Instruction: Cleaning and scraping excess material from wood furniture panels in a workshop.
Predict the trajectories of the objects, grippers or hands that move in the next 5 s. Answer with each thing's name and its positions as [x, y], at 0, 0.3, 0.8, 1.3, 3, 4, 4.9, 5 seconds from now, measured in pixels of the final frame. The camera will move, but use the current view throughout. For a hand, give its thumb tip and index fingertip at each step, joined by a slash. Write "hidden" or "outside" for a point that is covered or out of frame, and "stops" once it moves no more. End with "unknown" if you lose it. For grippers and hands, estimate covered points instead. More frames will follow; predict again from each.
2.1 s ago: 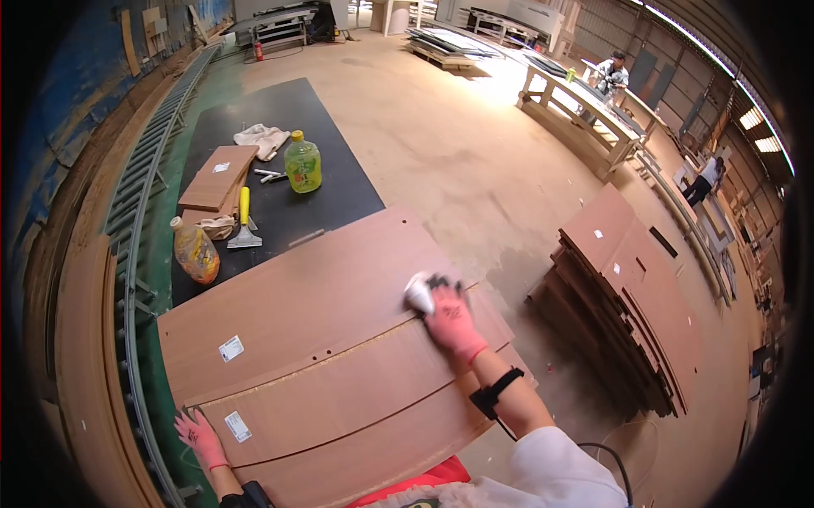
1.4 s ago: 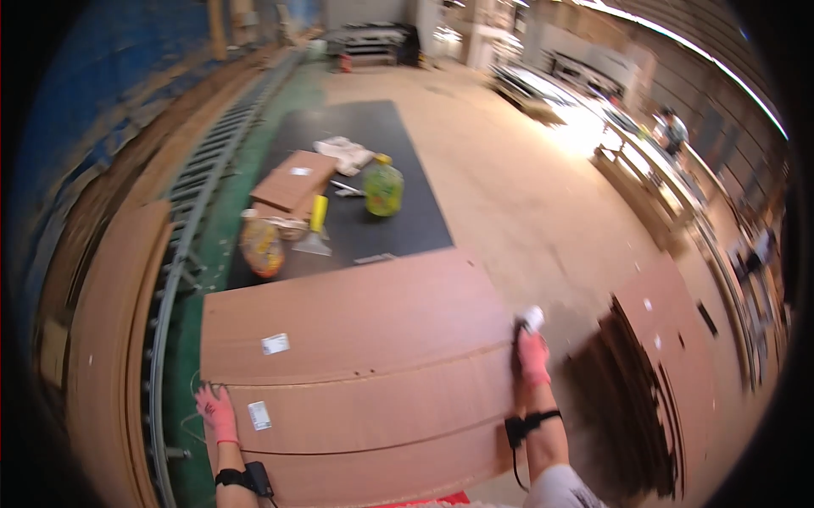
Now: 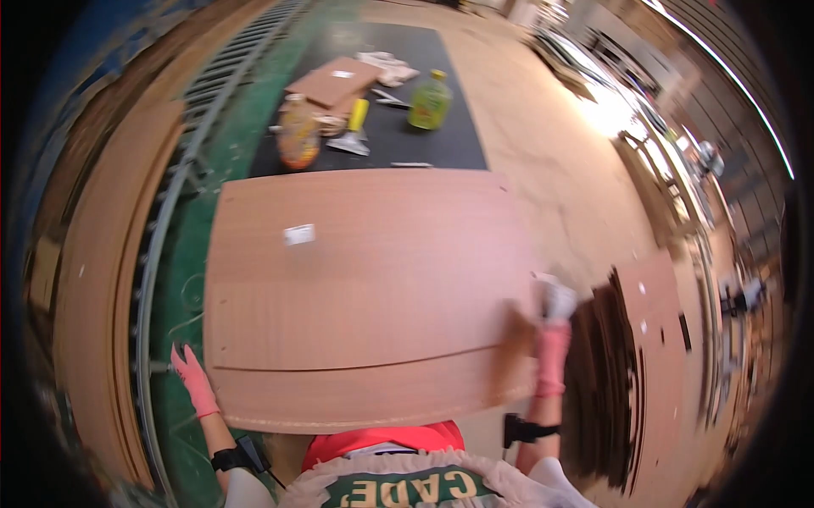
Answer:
white wiping cloth: [555, 298] [408, 322] [575, 292] [318, 303] [453, 321] [519, 294] [487, 374] [430, 391]
narrow wood panel: [371, 317] [386, 329] [391, 331] [394, 329] [367, 326] [372, 336] [346, 356] [339, 360]
left hand: [185, 346]/[177, 339] [206, 317]/[192, 312] [202, 319]/[192, 311] [204, 317]/[194, 309] [165, 374]/[163, 367] [221, 328]/[203, 311] [188, 343]/[203, 349] [186, 342]/[202, 351]
right hand: [538, 322]/[544, 322] [418, 344]/[422, 321] [568, 301]/[558, 303] [313, 328]/[316, 309] [441, 349]/[458, 325] [500, 315]/[520, 296] [512, 388]/[500, 371] [484, 396]/[474, 378]

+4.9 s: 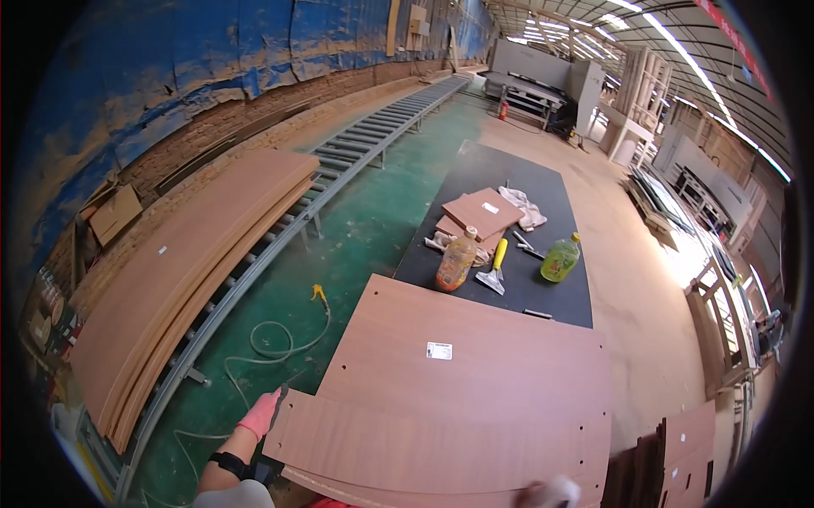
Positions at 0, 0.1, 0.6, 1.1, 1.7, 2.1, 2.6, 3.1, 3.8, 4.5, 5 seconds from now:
white wiping cloth: [555, 491] [503, 498] [488, 491] outside hidden hidden outside [686, 495] [677, 499] outside outside
narrow wood panel: [439, 455] [431, 456] [442, 449] outside outside outside outside [670, 490] [671, 487] hidden hidden
left hand: [278, 388]/[291, 399] [278, 387]/[290, 401] [324, 401]/[334, 404] [463, 476]/[463, 468] [652, 497]/[634, 498] [647, 477]/[638, 483] [623, 504]/[613, 503] [634, 503]/[625, 506] [646, 504]/[640, 505] unknown
right hand: [571, 504]/[566, 490] [549, 507]/[544, 493] [508, 494]/[491, 488] outside unknown

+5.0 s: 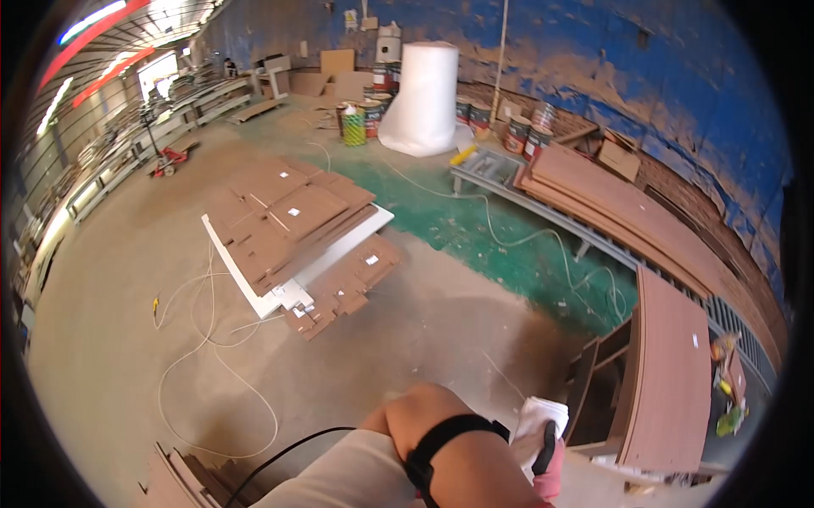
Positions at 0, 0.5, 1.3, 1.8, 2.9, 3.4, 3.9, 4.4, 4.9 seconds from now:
white wiping cloth: [539, 432] [665, 436] [660, 329] [687, 383] [685, 482] [693, 421] [655, 276] [672, 303] [685, 326]
left hand: outside [518, 411]/[518, 402] [554, 297]/[549, 305] [642, 273]/[641, 267] [627, 273]/[620, 272] [619, 275]/[613, 275] [622, 280]/[615, 283] [629, 279]/[623, 281] [628, 276]/[624, 276]
right hand: [555, 427]/[543, 428] [655, 400]/[641, 390] [652, 330]/[664, 331] [679, 383]/[686, 390] [682, 476]/[681, 487] [687, 416]/[690, 427] [654, 281]/[656, 281] [667, 305]/[677, 308] [679, 327]/[689, 333]

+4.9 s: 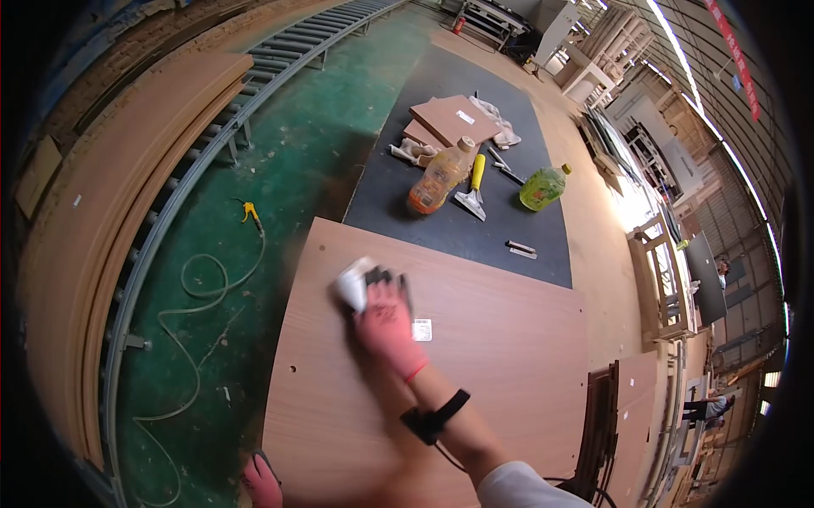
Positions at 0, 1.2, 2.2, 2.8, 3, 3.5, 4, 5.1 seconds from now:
white wiping cloth: [357, 283] [315, 220] [282, 474] [423, 479] [257, 480] [329, 483] [484, 395] [581, 459]
large wood panel: [439, 378] [439, 378] [431, 365] [434, 351] stops
left hand: [256, 456]/[251, 452] [270, 469]/[266, 464] [277, 458]/[279, 438] [254, 477]/[262, 459] [219, 475]/[234, 467] [209, 489]/[223, 480] [262, 417]/[252, 399] [265, 437]/[263, 421]
right hand: [363, 310]/[381, 277] [317, 245]/[322, 216] [304, 499]/[281, 483] [409, 498]/[425, 478] [275, 506]/[266, 483] outside/[318, 494] [471, 409]/[488, 393] [580, 462]/[584, 458]

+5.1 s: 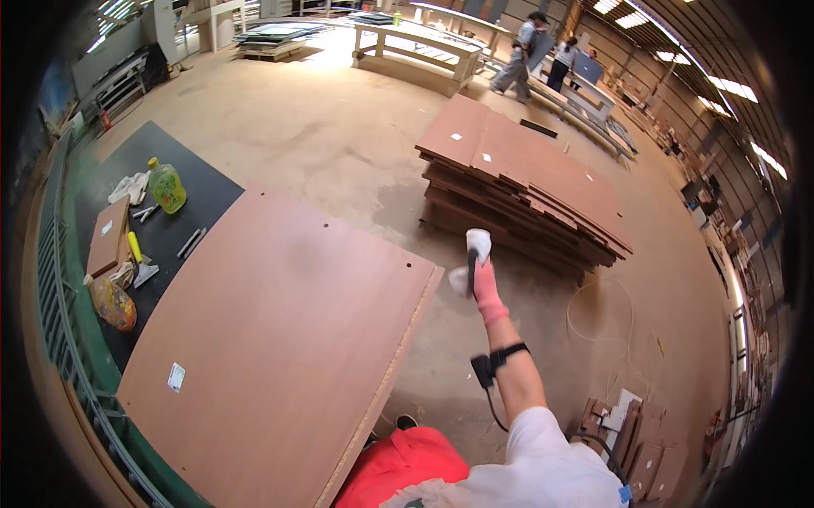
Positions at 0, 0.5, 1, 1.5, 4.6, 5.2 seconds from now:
white wiping cloth: [473, 257] [396, 247] [270, 192] [249, 208] [277, 88] [322, 170]
large wood panel: [273, 356] [273, 356] [273, 356] [273, 356] [125, 188] [230, 334]
left hand: outside outside [220, 503]/[226, 507] [220, 493]/[223, 497] [94, 453]/[90, 442] [157, 482]/[165, 478]
right hand: [474, 260]/[477, 251] [392, 269]/[394, 243] [269, 209]/[271, 190] [253, 221]/[255, 206] [287, 73]/[283, 72] [320, 151]/[321, 163]

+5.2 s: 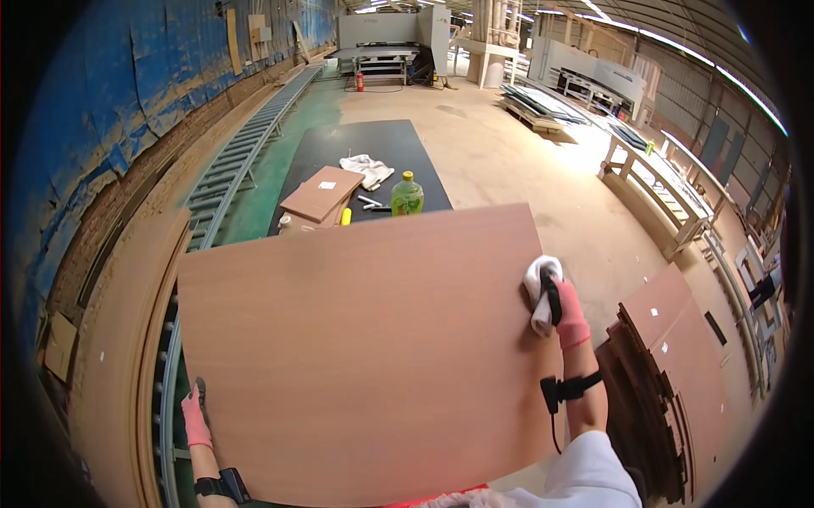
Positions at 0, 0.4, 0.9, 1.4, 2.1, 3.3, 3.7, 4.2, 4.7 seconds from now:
white wiping cloth: [542, 290] [537, 356] [475, 378] [335, 340] [568, 449] [516, 392] [277, 455] [360, 453] [526, 357]
large wood panel: [369, 356] [382, 417] [386, 435] [394, 417] [394, 417] [394, 417] [394, 417] [394, 417] [369, 411]
left hand: [194, 382]/[202, 383] [220, 430]/[217, 422] [218, 438]/[216, 423] [216, 437]/[214, 440] [208, 422]/[204, 422] [207, 406]/[208, 412] [208, 412]/[212, 420] [211, 415]/[215, 424] [217, 411]/[218, 419]
right hand: [551, 273]/[544, 281] [542, 341]/[537, 349] [461, 399]/[466, 388] [342, 349]/[348, 347] [560, 458]/[568, 451] [498, 412]/[514, 395] [286, 463]/[279, 448] [368, 477]/[367, 456] [514, 371]/[530, 351]

